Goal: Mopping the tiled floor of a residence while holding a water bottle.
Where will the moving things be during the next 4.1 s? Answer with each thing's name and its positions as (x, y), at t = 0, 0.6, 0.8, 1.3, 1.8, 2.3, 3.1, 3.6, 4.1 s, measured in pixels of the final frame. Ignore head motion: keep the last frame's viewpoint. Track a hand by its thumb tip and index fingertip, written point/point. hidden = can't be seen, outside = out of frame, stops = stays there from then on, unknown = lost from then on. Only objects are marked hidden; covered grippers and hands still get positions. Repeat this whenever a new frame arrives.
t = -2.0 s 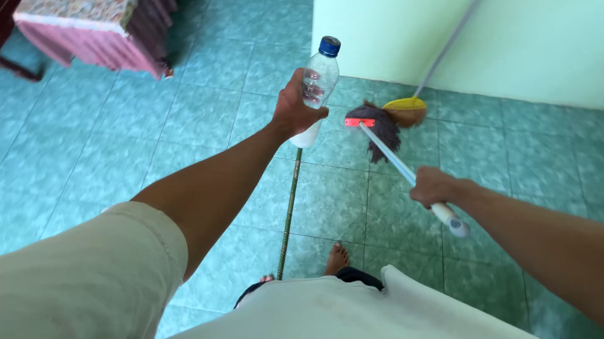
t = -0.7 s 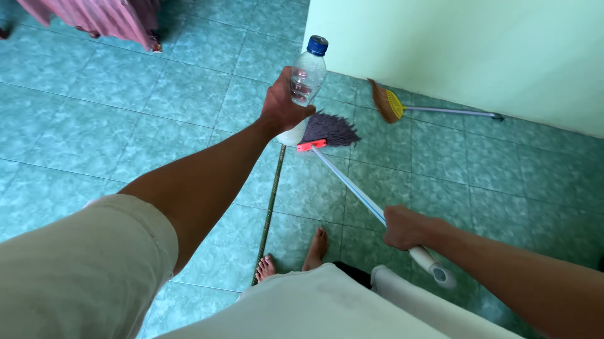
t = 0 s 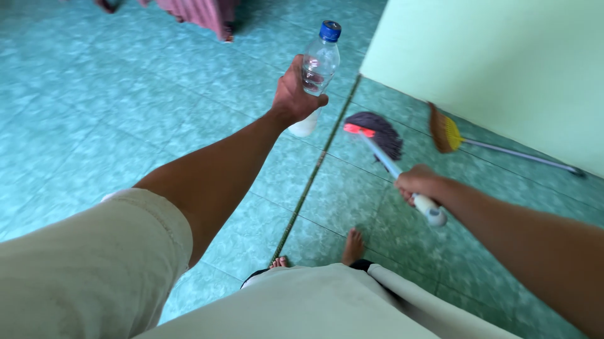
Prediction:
clear plastic bottle with blue cap: (316, 77) (364, 45) (374, 44) (417, 94) (513, 99) outside outside outside outside
string mop with red clamp and light blue handle: (381, 155) (441, 86) (455, 86) (485, 100) (540, 97) (600, 79) outside outside outside
left hand: (326, 99)/(312, 65) (378, 60)/(357, 36) (390, 59)/(367, 36) (433, 104)/(410, 87) (523, 107)/(506, 91) outside outside outside outside
right hand: (396, 184)/(401, 190) (462, 103)/(467, 106) (466, 106)/(472, 105) (498, 113)/(502, 117) (553, 112)/(559, 111) outside outside outside outside

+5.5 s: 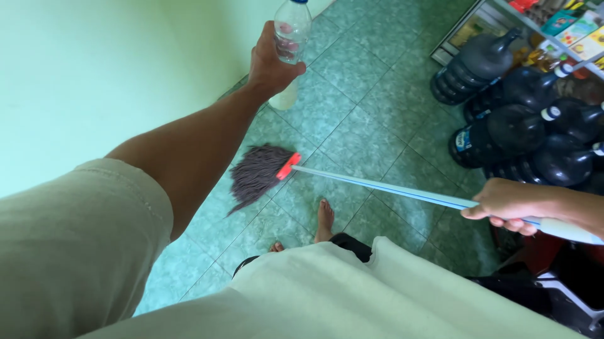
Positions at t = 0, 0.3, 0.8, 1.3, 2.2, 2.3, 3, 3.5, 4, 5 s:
clear plastic bottle with blue cap: (289, 49) (177, 185) outside outside outside outside outside outside outside outside
string mop with red clamp and light blue handle: (370, 185) (305, 293) outside outside outside outside outside outside outside outside
left hand: (305, 66)/(284, 33) (198, 201)/(167, 175) outside outside outside outside outside outside outside outside
right hand: (466, 214)/(496, 217) outside outside outside outside outside outside outside outside outside

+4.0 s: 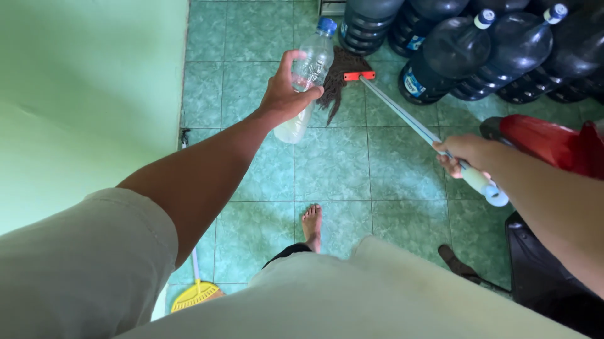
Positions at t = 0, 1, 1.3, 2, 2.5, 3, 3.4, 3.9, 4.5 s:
clear plastic bottle with blue cap: (307, 80) (318, 169) (311, 134) outside outside outside outside outside outside
string mop with red clamp and light blue handle: (398, 110) (436, 220) (415, 194) (334, 63) outside outside outside outside outside
left hand: (319, 91)/(303, 55) (332, 184)/(318, 139) (324, 147)/(308, 107) outside outside outside outside outside outside
right hand: (436, 145)/(439, 156) (461, 269)/(473, 293) (440, 250)/(461, 272) (380, 106)/(384, 112) (349, 5)/(355, 13) outside outside outside outside

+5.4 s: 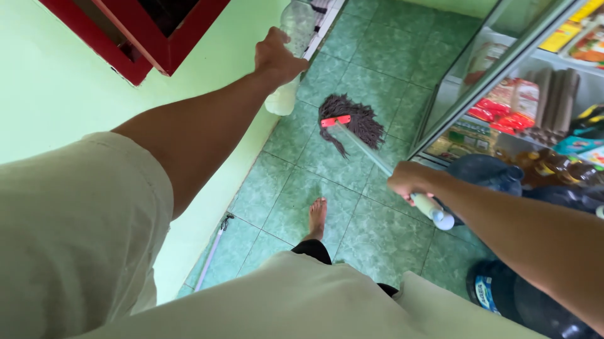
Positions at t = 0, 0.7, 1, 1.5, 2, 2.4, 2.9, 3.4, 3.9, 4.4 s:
clear plastic bottle with blue cap: (292, 53) outside outside (302, 51) (310, 54) (284, 12) outside (371, 45) (366, 29) outside
string mop with red clamp and light blue handle: (365, 149) (345, 57) (356, 67) (393, 142) (389, 142) (360, 75) (372, 70) (436, 150) (439, 137) (432, 56)
left hand: (303, 66)/(284, 40) outside (299, 3)/outside (319, 61)/(294, 39) (326, 67)/(302, 42) (296, 19)/outside (319, 6)/outside (380, 54)/(373, 21) (378, 38)/(368, 5) outside
right hand: (399, 190)/(403, 199) (367, 80)/(367, 84) (386, 94)/(386, 101) (440, 171)/(443, 175) (424, 167)/(435, 174) (371, 93)/(381, 98) (393, 95)/(403, 97) (449, 193)/(462, 205) (460, 179)/(461, 192) (457, 83)/(458, 94)

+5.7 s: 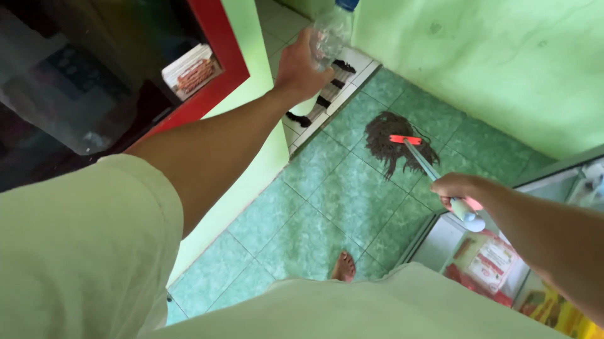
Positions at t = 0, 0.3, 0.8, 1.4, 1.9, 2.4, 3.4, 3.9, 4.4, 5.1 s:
clear plastic bottle with blue cap: (323, 53) (293, 78) (240, 124) (270, 86) (336, 14) outside outside outside outside outside
string mop with red clamp and light blue handle: (423, 162) (392, 188) (344, 226) (359, 175) (401, 112) (419, 62) (470, 36) (484, 49) (499, 82) (585, 93)
left hand: (331, 70)/(319, 38) (301, 97)/(288, 63) (251, 146)/(233, 111) (278, 99)/(263, 67) (345, 23)/outside outside outside outside outside outside
right hand: (431, 190)/(438, 199) (404, 219)/(414, 233) (362, 262)/(365, 271) (367, 194)/(373, 204) (411, 129)/(415, 134) (427, 79)/(434, 81) (491, 58)/(507, 58) (493, 79)/(505, 80) (493, 105)/(500, 103) (584, 111)/(589, 108)

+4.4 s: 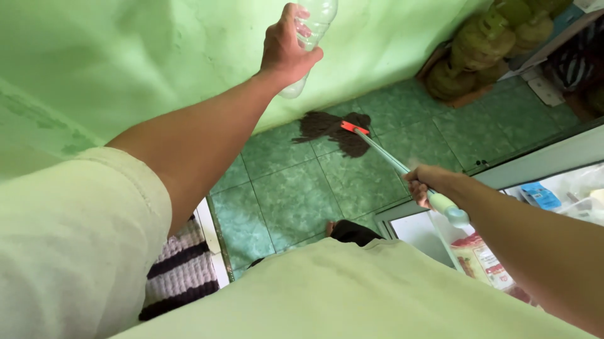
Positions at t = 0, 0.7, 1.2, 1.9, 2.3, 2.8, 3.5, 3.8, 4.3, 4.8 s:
clear plastic bottle with blue cap: (308, 38) outside outside outside outside outside outside outside outside outside
string mop with red clamp and light blue handle: (385, 154) (417, 92) (444, 69) (468, 36) (475, 30) (449, 49) (420, 85) (410, 99) (444, 89) (479, 76)
left hand: (318, 48)/(303, 14) outside outside outside outside outside outside outside outside outside
right hand: (404, 177)/(418, 181) (430, 105)/(439, 106) (457, 83)/(464, 86) (484, 51)/(491, 50) (486, 47)/(492, 49) (448, 70)/(455, 72) (417, 110)/(420, 112) (404, 126)/(408, 129) (440, 110)/(442, 111) (476, 94)/(477, 97)

